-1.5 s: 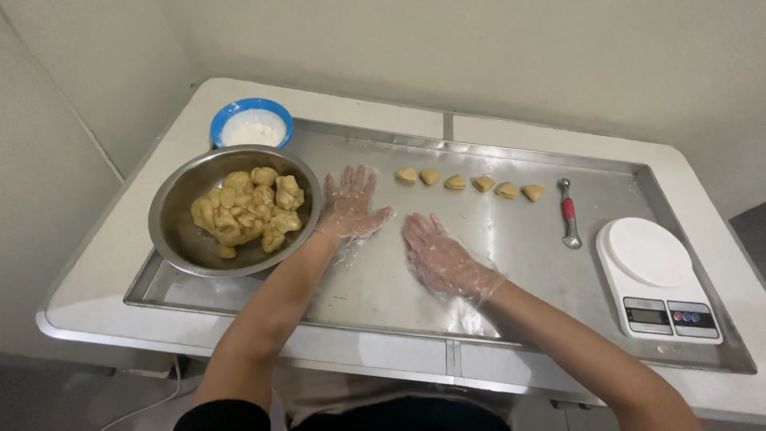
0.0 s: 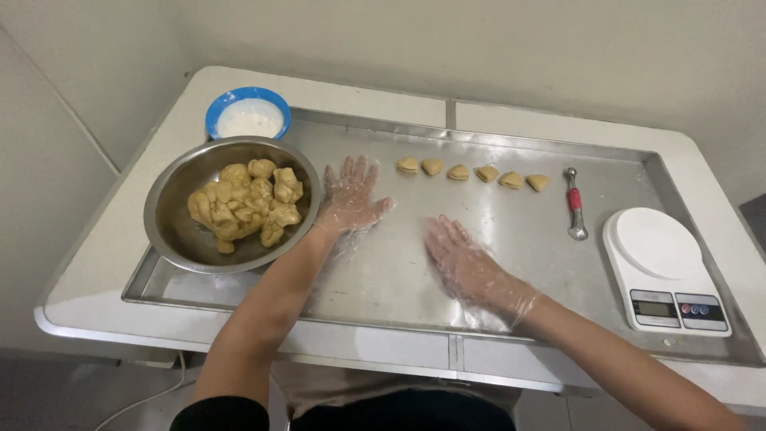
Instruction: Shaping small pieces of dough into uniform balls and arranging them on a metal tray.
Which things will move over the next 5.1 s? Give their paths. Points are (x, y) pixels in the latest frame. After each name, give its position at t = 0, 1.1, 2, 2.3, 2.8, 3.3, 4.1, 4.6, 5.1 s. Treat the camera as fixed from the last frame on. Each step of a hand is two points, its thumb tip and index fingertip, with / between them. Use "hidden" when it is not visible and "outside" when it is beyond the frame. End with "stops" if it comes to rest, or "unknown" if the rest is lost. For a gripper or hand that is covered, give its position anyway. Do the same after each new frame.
left hand: (389, 201)/(372, 162) (390, 202)/(373, 163) (389, 201)/(372, 164) (385, 203)/(371, 166) (409, 181)/(415, 156) (408, 189)/(415, 173) (407, 187)/(409, 155) (400, 185)/(402, 154) (396, 187)/(393, 150)
right hand: (433, 261)/(430, 232) (445, 252)/(443, 222) (416, 269)/(413, 230) (414, 226)/(418, 191) (432, 259)/(430, 225) (432, 256)/(431, 221) (426, 257)/(428, 224) (431, 234)/(441, 202) (404, 250)/(406, 213)

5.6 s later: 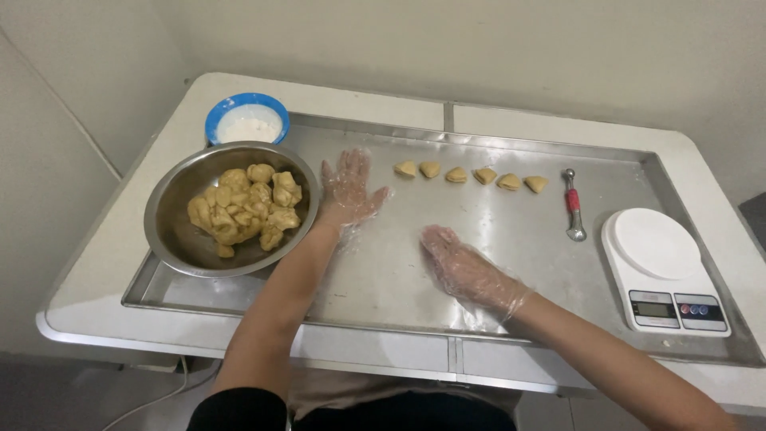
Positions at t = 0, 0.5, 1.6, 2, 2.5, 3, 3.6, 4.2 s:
left hand: (385, 191)/(365, 154) (384, 192)/(364, 155) (382, 192)/(364, 157) (381, 191)/(364, 156) (382, 193)/(364, 158) (382, 191)/(365, 158) (381, 188)/(364, 155) (410, 170)/(411, 162)
right hand: (433, 259)/(426, 235) (403, 242)/(410, 209) (455, 230)/(452, 210) (429, 241)/(430, 218) (419, 242)/(415, 220) (399, 261)/(397, 234) (423, 248)/(421, 225) (449, 228)/(449, 207)

